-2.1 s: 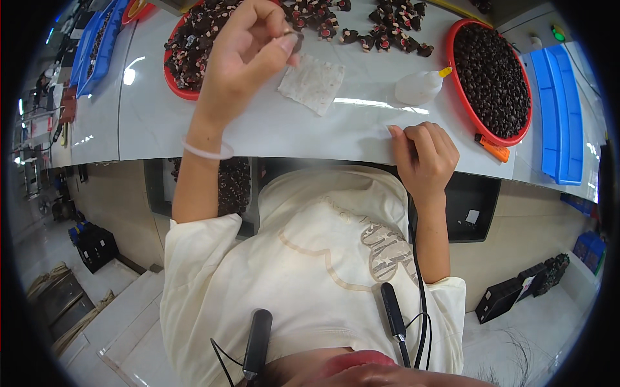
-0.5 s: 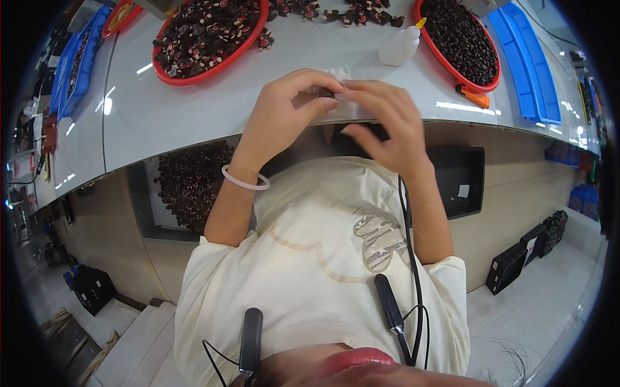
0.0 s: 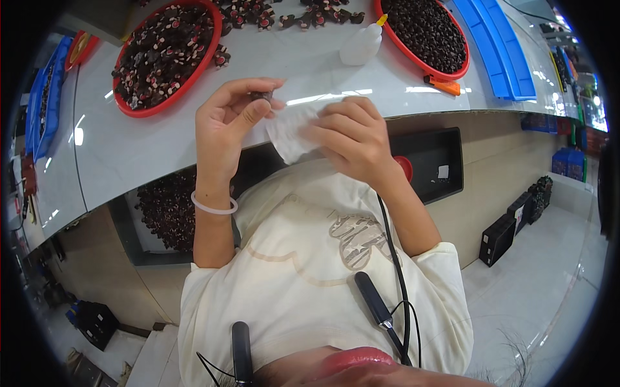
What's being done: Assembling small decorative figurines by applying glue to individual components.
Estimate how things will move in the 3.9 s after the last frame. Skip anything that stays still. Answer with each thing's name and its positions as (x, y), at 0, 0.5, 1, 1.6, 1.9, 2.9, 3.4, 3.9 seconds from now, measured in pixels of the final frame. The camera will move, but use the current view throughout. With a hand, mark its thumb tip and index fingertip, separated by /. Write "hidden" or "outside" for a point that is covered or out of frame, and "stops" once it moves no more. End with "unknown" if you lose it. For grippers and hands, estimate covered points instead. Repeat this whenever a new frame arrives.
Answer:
white tissue: (294, 134) outside outside outside outside hidden hidden outside
small dark brown figurine: (261, 96) (282, 112) (289, 119) (296, 128) (300, 133) stops
left hand: (268, 104)/(268, 87) (292, 122)/(295, 104) (300, 133)/(305, 115) (300, 145)/(309, 128) stops
right hand: (322, 141)/(312, 130) outside outside outside outside outside outside (333, 18)/outside

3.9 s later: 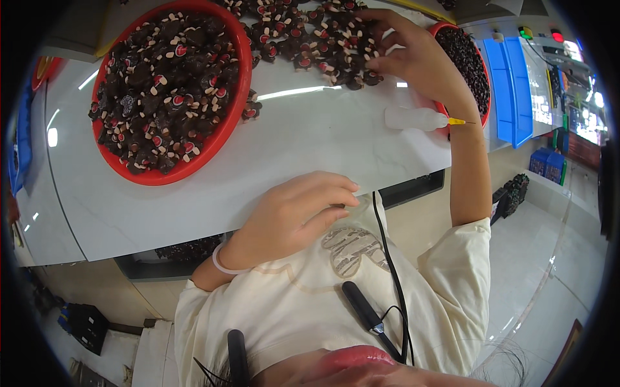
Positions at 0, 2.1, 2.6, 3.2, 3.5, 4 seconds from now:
small dark brown figurine: (338, 206) hidden (333, 202) (332, 199) (332, 199) (326, 198)
loose pile of brown and red figurines: (318, 42) (310, 71) (305, 72) (305, 73) (303, 70) (298, 69)
right hand: (375, 58)/(364, 18) (327, 11)/outside (290, 5)/outside (256, 5)/outside (278, 15)/outside outside

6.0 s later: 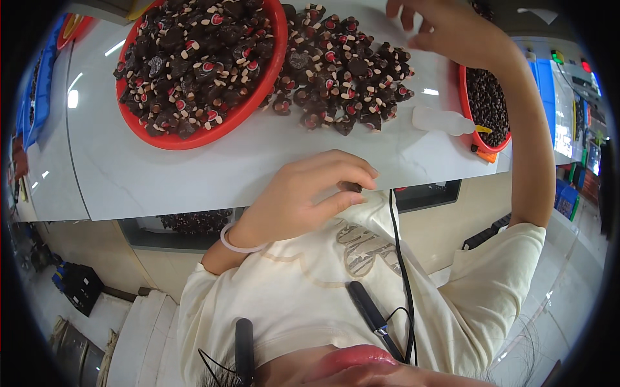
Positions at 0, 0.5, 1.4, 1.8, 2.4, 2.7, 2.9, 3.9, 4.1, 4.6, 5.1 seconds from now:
small dark brown figurine: (351, 187) (349, 184) hidden hidden (309, 150) (313, 156) (310, 156) (312, 161) (300, 162) (302, 159) (300, 155)
loose pile of brown and red figurines: (341, 72) (336, 70) (328, 80) (323, 86) (312, 80) (301, 82) stops
left hand: (356, 201)/(366, 187) (357, 196)/(367, 181) (346, 201)/(357, 186) (314, 182)/(318, 173) (308, 180)/(310, 160) (313, 182)/(317, 167) (311, 183)/(315, 165) (316, 174)/(321, 157) (306, 169)/(310, 155) (309, 165)/(312, 149) (308, 160)/(311, 144)
right hand: (418, 40)/(405, 20) (395, 48)/(381, 32) (372, 168)/(389, 115) (338, 144)/(369, 63) (320, 107)/(362, 42) (301, 88)/(337, 27) (308, 139)/(348, 49) (492, 303)/(449, 278) (448, 314)/(400, 289) (455, 322)/(414, 322) (485, 296)/(452, 316)

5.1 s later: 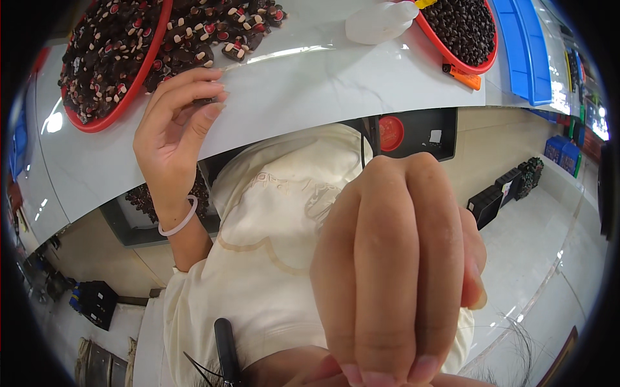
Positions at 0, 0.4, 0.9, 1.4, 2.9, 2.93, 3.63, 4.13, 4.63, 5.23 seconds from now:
white glue bottle with yellow nozzle: (381, 22) (381, 22) (381, 22) (442, 58) (387, 20) (384, 19) (375, 19) stops
small dark brown figurine: (205, 102) (217, 103) (318, 92) (308, 76) (310, 78) (309, 78) (318, 82) (316, 81) (319, 107) hidden
tiny dark brown component: hidden hidden hidden hidden hidden hidden (485, 21) (390, 83) hidden hidden
left hand: (217, 106)/(216, 87) (227, 109)/(226, 90) (319, 106)/(330, 78) (307, 91)/(309, 54) (307, 89)/(312, 59) (304, 89)/(308, 59) (319, 89)/(313, 65) (309, 93)/(318, 65) (303, 105)/(318, 85) (103, 22)/(100, 9)
right hand: (486, 284)/(399, 335) (495, 285)/(440, 355) (409, 44)/(424, 17) (444, 71)/(444, 39) (396, 44)/(420, 13) (388, 43)/(407, 11) (483, 24)/(485, 18) (376, 83)/(396, 63) (325, 110)/(357, 83) (319, 130)/(337, 100)

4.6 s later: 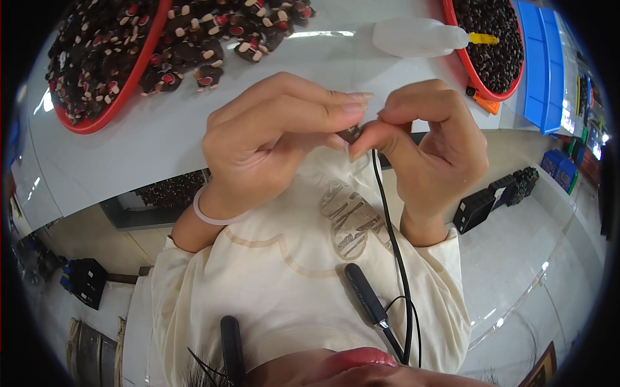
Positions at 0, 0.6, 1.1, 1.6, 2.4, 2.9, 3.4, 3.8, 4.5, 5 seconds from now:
white glue bottle with yellow nozzle: (418, 38) (418, 38) (418, 38) (418, 38) (474, 107) (477, 124) (470, 143) (484, 89) (412, 42) (412, 42)
small dark brown figurine: hidden hidden hidden hidden (336, 116) (336, 99) (341, 107) (351, 104) (351, 114) (348, 113)
right hand: (353, 134)/(393, 112) (344, 154)/(367, 124) (381, 130)/(395, 123) (405, 114)/(416, 108) (479, 134)/(480, 74) (490, 159)/(496, 79) (452, 178)/(490, 107) (469, 107)/(504, 70) (491, 37)/(493, 19) (521, 61)/(530, 51)

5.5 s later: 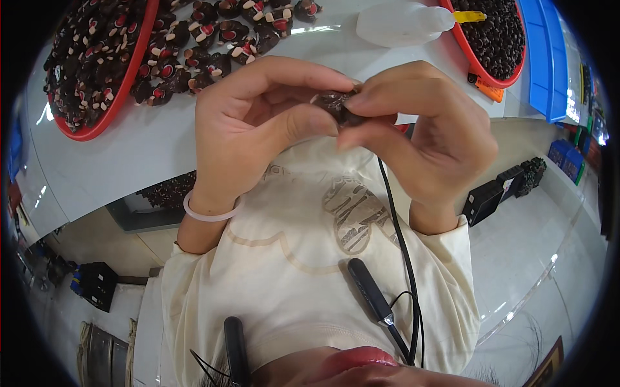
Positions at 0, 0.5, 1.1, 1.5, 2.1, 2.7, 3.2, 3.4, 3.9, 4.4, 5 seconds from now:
white glue bottle with yellow nozzle: (403, 24) (403, 24) (403, 24) (403, 24) (399, 20) (508, 106) (488, 110) (491, 117) (507, 84) (417, 27) (417, 27)
small dark brown figurine: (336, 104) (346, 125) hidden hidden hidden hidden hidden hidden hidden hidden hidden
small dark brown figurine: hidden hidden hidden hidden (170, 29) (314, 90) (324, 86) (329, 87) (339, 86) (342, 93) (345, 95)
left hand: (333, 124)/(330, 74) (325, 120)/(347, 103) unknown
right hand: (344, 129)/(371, 96) (347, 124)/(393, 105) (442, 110)/(445, 115) (446, 119)/(451, 124) (403, 41)/(427, 12) (503, 148)/(520, 66) (482, 145)/(510, 64) (476, 159)/(513, 82) (503, 119)/(523, 64) (476, 46)/(484, 16) (521, 58)/(533, 45)

